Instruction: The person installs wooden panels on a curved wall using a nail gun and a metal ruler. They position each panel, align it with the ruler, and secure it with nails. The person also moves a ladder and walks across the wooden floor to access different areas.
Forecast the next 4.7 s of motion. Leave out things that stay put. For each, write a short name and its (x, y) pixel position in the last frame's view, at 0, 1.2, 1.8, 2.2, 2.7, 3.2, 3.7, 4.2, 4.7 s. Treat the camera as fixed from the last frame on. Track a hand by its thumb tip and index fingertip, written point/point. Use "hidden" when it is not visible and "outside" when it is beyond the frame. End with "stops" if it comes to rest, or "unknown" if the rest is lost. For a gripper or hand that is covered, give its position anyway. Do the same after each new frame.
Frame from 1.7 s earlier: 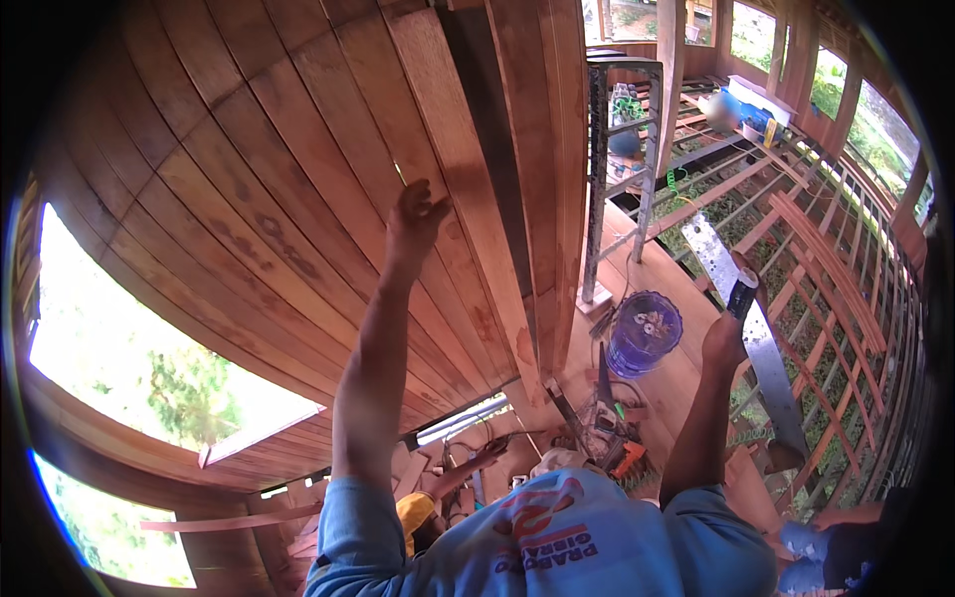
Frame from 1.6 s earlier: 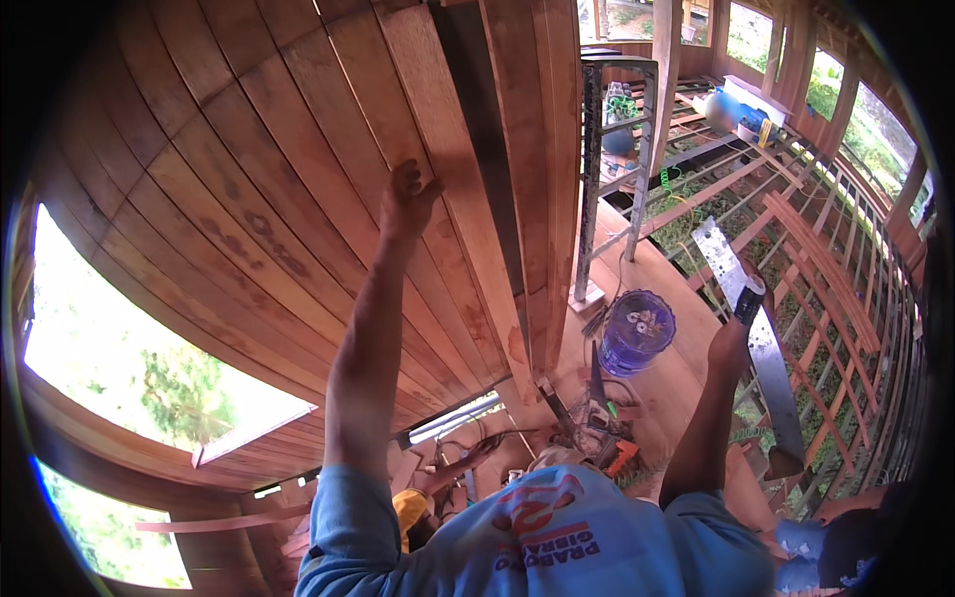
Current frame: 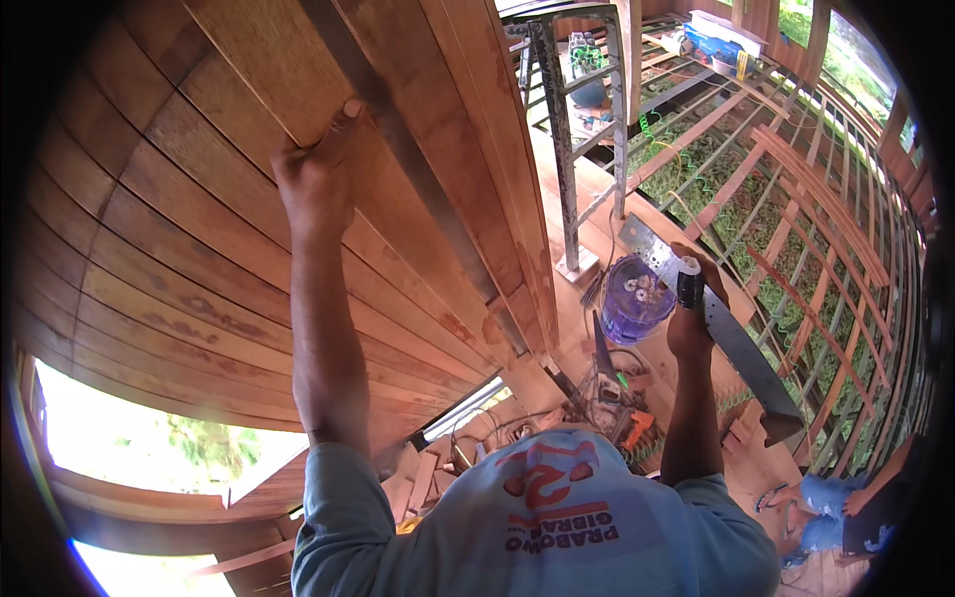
long metal ruler: (722, 321) (501, 60) (472, 86) (467, 84) (468, 87) (466, 83) (463, 94) (438, 95) (432, 94)
long wooden plank: (376, 201) (394, 165) (391, 160) (392, 162) (394, 157) stops
small black bottle with white top: (689, 284) (376, 2) (363, 18) (357, 16) (359, 18) (359, 18) (359, 25) (367, 41) (368, 55)
left hand: (355, 105)/(347, 96) (396, 119)/(396, 121) (398, 121)/(398, 118) (398, 125)/(397, 119) (399, 118)/(392, 117) (399, 117)/(392, 113) (398, 119)/(393, 115) (404, 114)/(395, 107) (402, 115)/(393, 106)
right hand: (687, 274)/(679, 251) outside (375, 18)/outside (365, 16)/outside (369, 19)/outside (363, 20)/outside (377, 27)/outside (381, 37)/outside (375, 50)/outside

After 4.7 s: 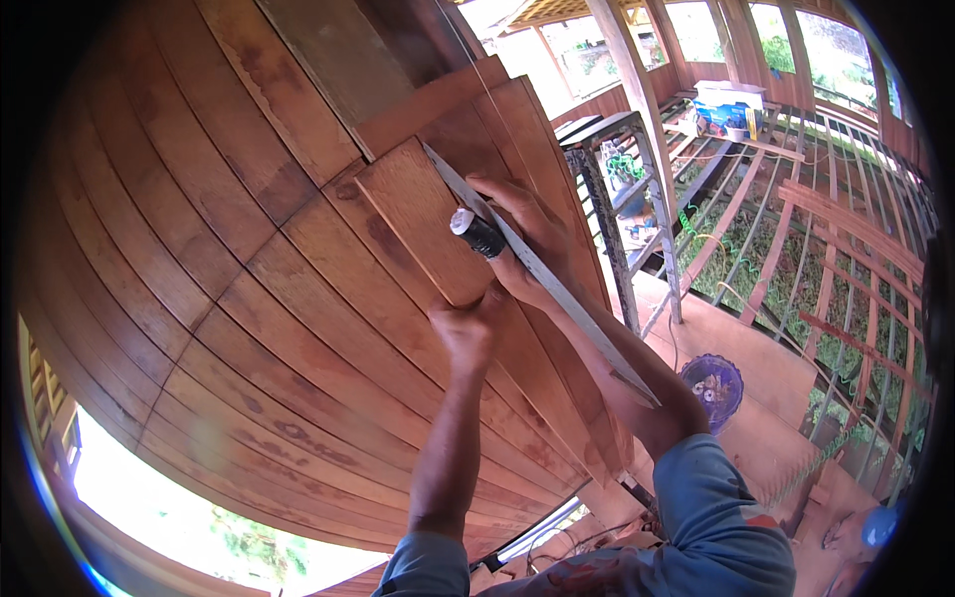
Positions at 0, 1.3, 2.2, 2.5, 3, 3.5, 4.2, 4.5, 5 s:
long metal ruler: (537, 270) (496, 244) (491, 254) (482, 249) (493, 254) (479, 241) (507, 258) stops
long wooden plank: (491, 313) (494, 339) (451, 379) (485, 325) (481, 310) (480, 313) (432, 350) (551, 435) (560, 449)
small black bottle with white top: (477, 233) (499, 290) (509, 306) (512, 310) (512, 305) (508, 311) (652, 344) (705, 490) (708, 493)
left hand: (498, 278)/(487, 268) (469, 292)/(461, 294) (413, 284)/(411, 276) (478, 282)/(476, 282) (485, 268)/(475, 266) (480, 266)/(466, 265) (424, 308)/(392, 309) (483, 337)/(460, 343) (541, 386)/(521, 390)
right hand: (480, 225)/(483, 179) (508, 295)/(504, 253) (510, 319)/(510, 269) (513, 319)/(507, 272) (524, 317)/(516, 276) (508, 310)/(509, 251) (646, 343)/(656, 306) (704, 489)/(705, 486) (707, 533)/(718, 534)

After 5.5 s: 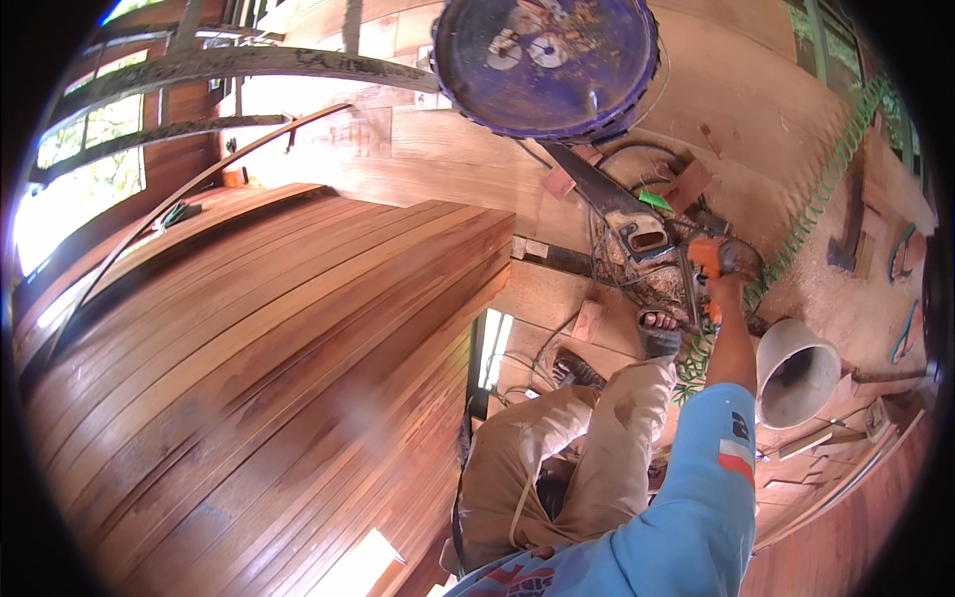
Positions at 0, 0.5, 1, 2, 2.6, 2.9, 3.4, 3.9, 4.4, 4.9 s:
long wooden plank: (306, 410) (189, 528) hidden hidden hidden hidden hidden hidden hidden hidden
orange pneumatic nail gun: (709, 266) (721, 285) hidden hidden hidden hidden hidden hidden hidden hidden
right hand: (710, 281)/(718, 274) (717, 307)/(718, 310) unknown

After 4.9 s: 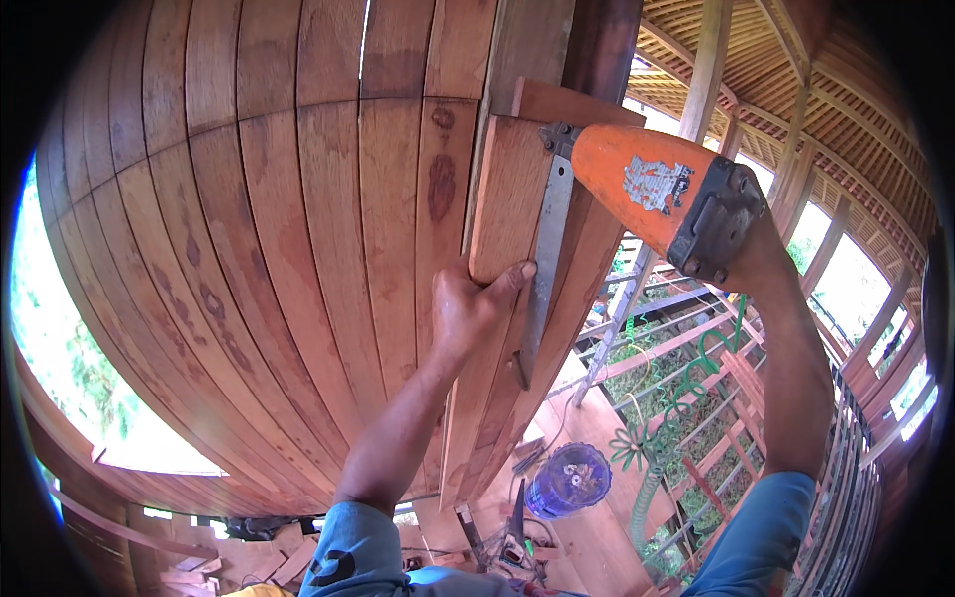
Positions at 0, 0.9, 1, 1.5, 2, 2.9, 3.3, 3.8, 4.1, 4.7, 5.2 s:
long metal ruler: (543, 269) (543, 269) (543, 269) (543, 269) (543, 269) (449, 573) (426, 572) (439, 556) (457, 545) (456, 529) (479, 518)
long wooden plank: (492, 303) (494, 303) (494, 303) (495, 304) (290, 400) stops
orange pneumatic nail gun: (660, 197) (675, 191) (721, 208) (675, 452) (598, 548) (547, 568) (512, 543) (487, 535) (492, 536) (489, 538) (484, 533)
small black bottle with white top: hidden hidden (694, 250) (648, 467) (566, 559) hidden hidden hidden hidden hidden (466, 539)
left hand: (534, 270)/(508, 268) (531, 268)/(510, 268) (532, 270)/(508, 265) (514, 266)/(476, 223) (506, 259)/(534, 250) (438, 554)/(440, 555) (415, 561)/(421, 562) (429, 548)/(434, 549) (450, 542)/(453, 543) (458, 525)/(458, 525) (478, 525)/(482, 526)
right hand: (674, 256)/(665, 206) (688, 263)/(684, 233) (706, 287)/(705, 256) (648, 478)/(654, 460) (572, 566)/(570, 560) (516, 592)/(531, 577) (493, 568)/(512, 551) (467, 551)/(482, 536) (471, 549)/(486, 535) (483, 539)/(488, 538) (463, 541)/(483, 533)

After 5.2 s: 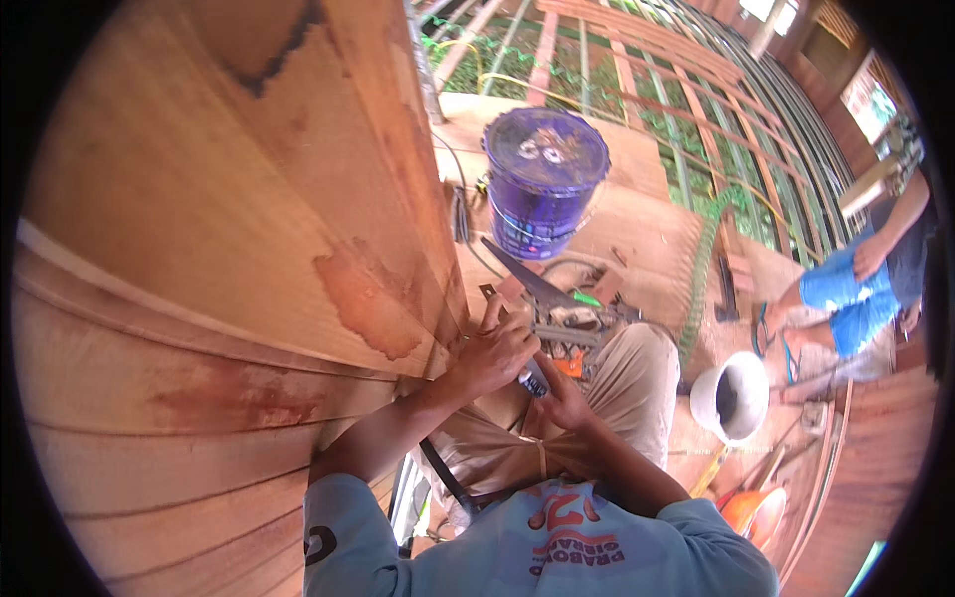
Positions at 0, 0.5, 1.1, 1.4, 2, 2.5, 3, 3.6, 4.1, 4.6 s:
long metal ruler: (515, 340) (496, 294) (475, 311) (438, 293) (451, 278) (416, 283) stops
long wooden plank: (224, 239) (224, 239) (101, 212) (102, 201) (115, 199) (125, 256) (155, 280) (257, 131) (271, 101) (261, 97)
orange pneumatic nail gun: (570, 355) (570, 355) (570, 355) (570, 355) (570, 355) (570, 355) (570, 355) (532, 350) (515, 306) (640, 203)
small black bottle with white top: (533, 384) (525, 353) (509, 369) (482, 348) (502, 339) (501, 363) (513, 288) hidden hidden (647, 253)
left hand: (527, 350)/(533, 344) (375, 377)/(256, 375) (347, 276)/(322, 267) (337, 273)/(317, 264) (339, 267)/(317, 261) (299, 282)/(244, 269) (298, 279)/(238, 259) (355, 276)/(342, 261) stops
right hand: (535, 391)/(541, 349) (536, 367)/(521, 290) (510, 366)/(499, 279) (497, 351)/(456, 269) (508, 339)/(466, 247) (494, 362)/(465, 261) (508, 294)/(491, 259) (529, 362)/(540, 344) (529, 331)/(532, 312) (625, 260)/(615, 234)

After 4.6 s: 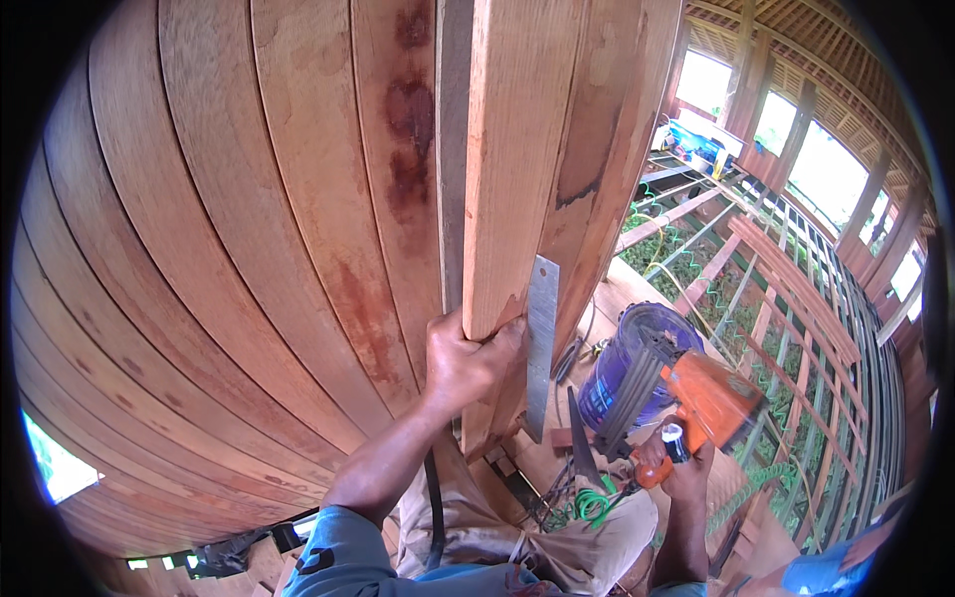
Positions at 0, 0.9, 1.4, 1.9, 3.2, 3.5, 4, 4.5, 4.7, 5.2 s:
long wooden plank: (512, 172) (528, 166) (533, 171) (525, 172) (499, 176) (485, 192) (441, 240) (414, 279) stops
orange pneumatic nail gun: (691, 403) (641, 355) (644, 359) (643, 369) (651, 438) (638, 452) (639, 427) (561, 453) (555, 466) (551, 474)
small black bottle with white top: (676, 442) (614, 422) (605, 419) (604, 432) (616, 483) (607, 490) (613, 434) (551, 469) hidden hidden
left hand: (517, 322)/(512, 309) (518, 323)/(514, 308) (521, 322)/(516, 309) (517, 320)/(516, 304) (519, 283)/(501, 260) (512, 278)/(485, 246) (501, 349)/(493, 336) (471, 354)/(464, 341) (472, 354)/(457, 336) (477, 360)/(461, 341)
right hand: (659, 438)/(663, 418) (605, 420)/(599, 396) (594, 410)/(589, 371) (593, 427)/(594, 368) (612, 481)/(608, 465) (602, 490)/(605, 475) (613, 453)/(616, 436) (553, 471)/(582, 456) (549, 484)/(577, 466) (536, 485)/(557, 474)

